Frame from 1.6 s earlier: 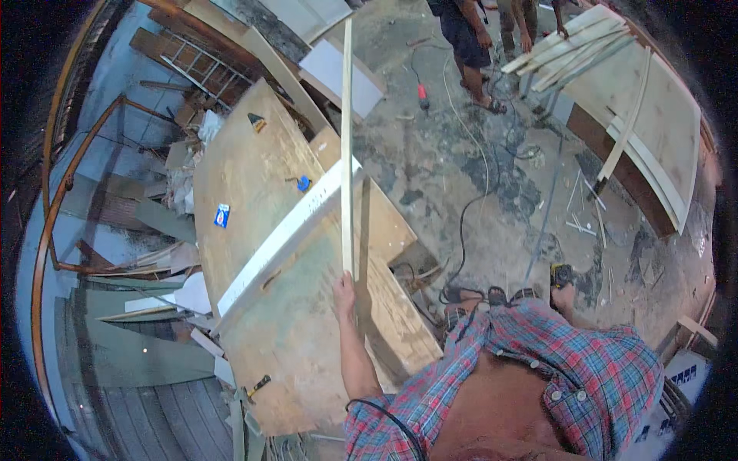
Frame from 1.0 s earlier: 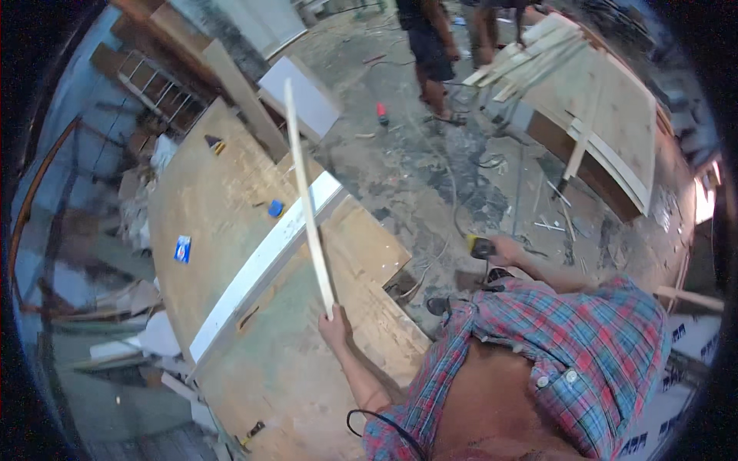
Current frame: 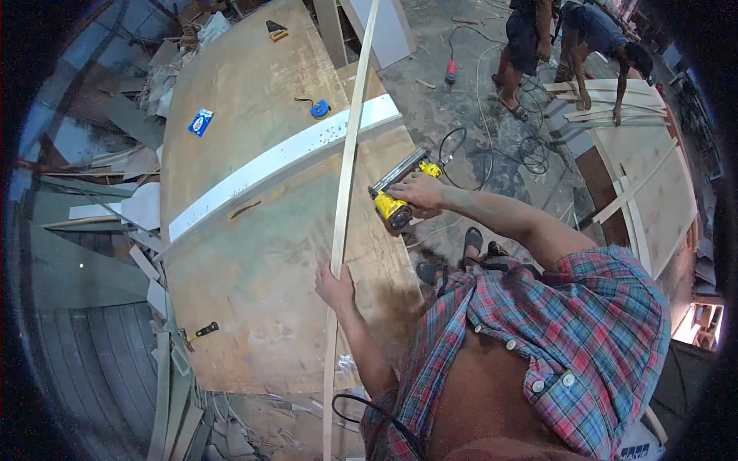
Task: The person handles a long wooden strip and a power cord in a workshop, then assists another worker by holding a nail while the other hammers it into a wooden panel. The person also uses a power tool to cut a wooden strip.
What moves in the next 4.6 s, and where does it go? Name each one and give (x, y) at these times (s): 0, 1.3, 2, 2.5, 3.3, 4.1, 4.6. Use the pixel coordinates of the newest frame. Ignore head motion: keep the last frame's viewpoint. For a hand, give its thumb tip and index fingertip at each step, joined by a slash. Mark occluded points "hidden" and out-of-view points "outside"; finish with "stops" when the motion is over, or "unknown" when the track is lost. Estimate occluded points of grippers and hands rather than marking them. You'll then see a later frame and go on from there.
long thin wooden strip with green face: (341, 219) (398, 98) (459, 65) (436, 51) (415, 23) outside outside
yellow and black nail gun: (398, 198) (385, 179) (385, 179) (385, 179) hidden hidden hidden
left hand: (344, 267)/(329, 263) (412, 218)/(407, 224) (478, 131)/(476, 140) (453, 88)/(453, 94) (429, 47)/(431, 54) outside/(441, 6) outside
right hand: (411, 208)/(390, 193) (548, 224)/(550, 219) (561, 221)/(562, 223) (543, 155)/(542, 156) (441, 48)/(438, 51) (435, 25)/(431, 30) (424, 7)/(421, 13)

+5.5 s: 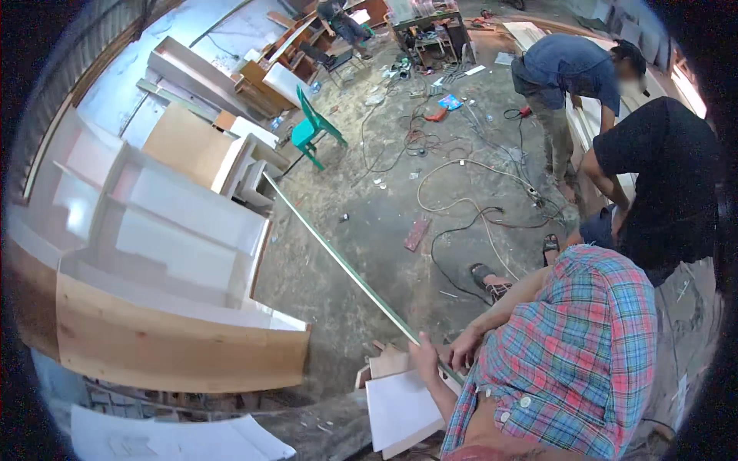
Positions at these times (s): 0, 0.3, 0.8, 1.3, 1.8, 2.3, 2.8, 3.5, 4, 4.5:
long thin wooden strip with green face: (369, 290) (357, 265) (369, 200) (362, 171) (347, 179) (337, 166) (334, 166) (351, 191) (326, 193) (299, 185)
left hand: (422, 332)/(424, 340) (405, 309)/(409, 317) (393, 236)/(396, 243) (372, 204)/(373, 206) (322, 189)/(319, 190) (324, 183)/(318, 191) (324, 178)/(318, 186) (307, 239)/(306, 240) (281, 230)/(278, 227) (249, 219)/(246, 215)
right hand: (454, 371)/(455, 372) (430, 350)/(432, 352) (400, 281)/(406, 286) (376, 234)/(379, 239) (340, 183)/(342, 187) (337, 146)/(339, 147) (343, 140)/(345, 143) (363, 178)/(368, 183) (342, 179)/(344, 183) (308, 178)/(310, 183)

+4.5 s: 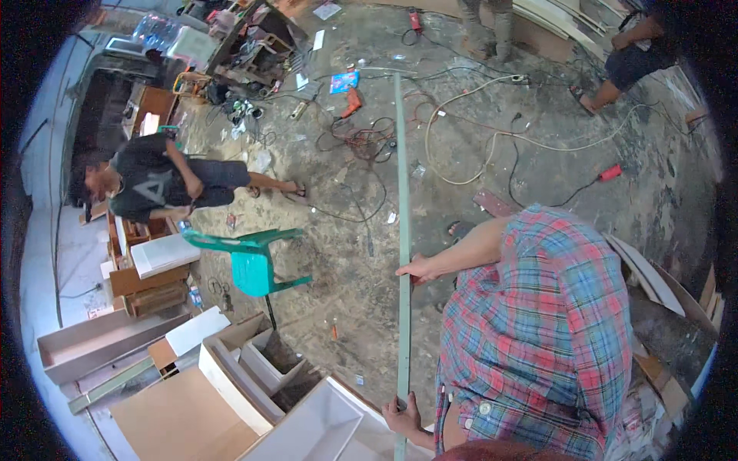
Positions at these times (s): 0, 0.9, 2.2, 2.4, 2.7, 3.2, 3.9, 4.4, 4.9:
long thin wooden strip with green face: (405, 288) (412, 305) (439, 295) (438, 302) (441, 316) (432, 327) (419, 324) (431, 314) (451, 300)
left hand: (413, 393)/(397, 395) (370, 384)/(357, 378) (391, 367)/(388, 366) (390, 373)/(391, 368) (399, 380)/(394, 386) (409, 381)/(398, 380) (413, 343)/(405, 333) (418, 340)/(410, 331) (422, 348)/(415, 342)
right hand: (398, 269)/(405, 271) (419, 282)/(422, 286) (456, 282)/(456, 289) (458, 283)/(457, 290) (466, 293)/(466, 299) (473, 294)/(472, 296) (497, 334)/(498, 330) (508, 345)/(508, 342) (508, 346)/(508, 339)

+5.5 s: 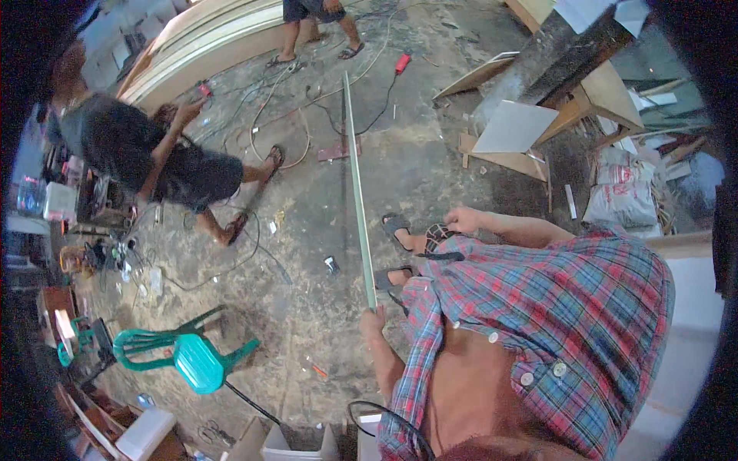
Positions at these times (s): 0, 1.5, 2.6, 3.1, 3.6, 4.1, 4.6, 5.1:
long thin wooden strip with green face: (367, 265) (355, 157) stops
left hand: (381, 306)/(371, 312) (383, 310)/(383, 311) (441, 320)/(441, 313) (510, 70)/outside unknown
right hand: (450, 228)/(446, 225) (448, 243)/(446, 243) (465, 239)/(461, 236) (494, 182)/(490, 180) unknown

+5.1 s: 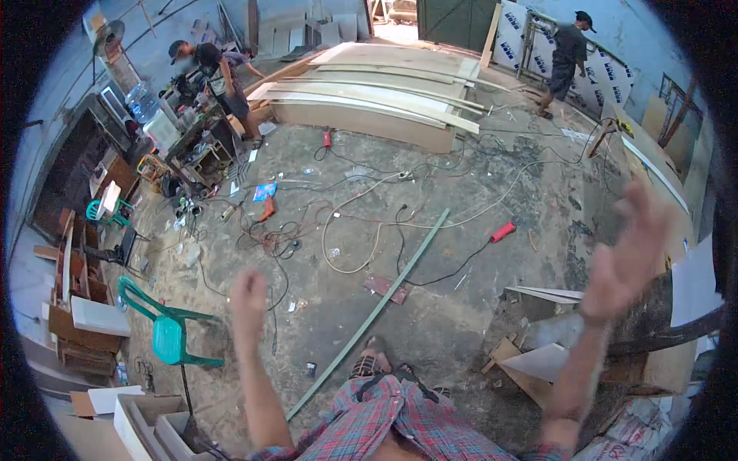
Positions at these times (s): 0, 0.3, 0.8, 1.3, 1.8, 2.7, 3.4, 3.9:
left hand: (258, 281)/(260, 277) (353, 389)/(350, 392) (324, 255)/(322, 259) (378, 222)/(377, 227) (378, 215)/(375, 218) (363, 149)/(363, 153) (391, 170)/(391, 173) (396, 173)/(396, 177)
right hand: (607, 242)/(658, 196) (468, 358)/(470, 355) (473, 297)/(471, 300) (486, 238)/(486, 239) (488, 194)/(487, 198) (417, 138)/(418, 141) (410, 178)/(413, 179) (409, 182)/(409, 187)

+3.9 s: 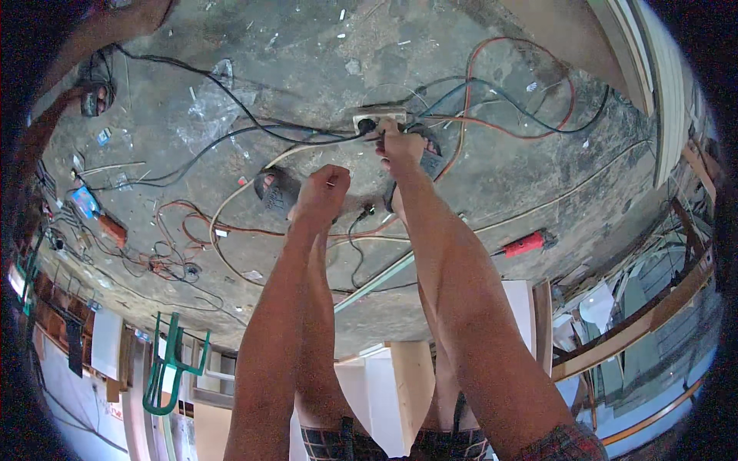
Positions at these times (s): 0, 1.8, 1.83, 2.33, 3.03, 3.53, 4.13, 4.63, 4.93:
white power strip with orange cord: (379, 122) hidden hidden hidden hidden outside outside outside outside
black plug with black power cord: (367, 126) (141, 309) (133, 312) (167, 390) (273, 449) outside outside outside outside
left hand: (347, 175)/(345, 174) (300, 425)/(283, 418) (288, 430)/(272, 424) (258, 457)/(249, 446) outside/(264, 457) outside outside outside outside
right hand: (387, 118)/(383, 141) (351, 278)/(353, 254) (341, 308)/(343, 289) outside outside outside outside outside outside

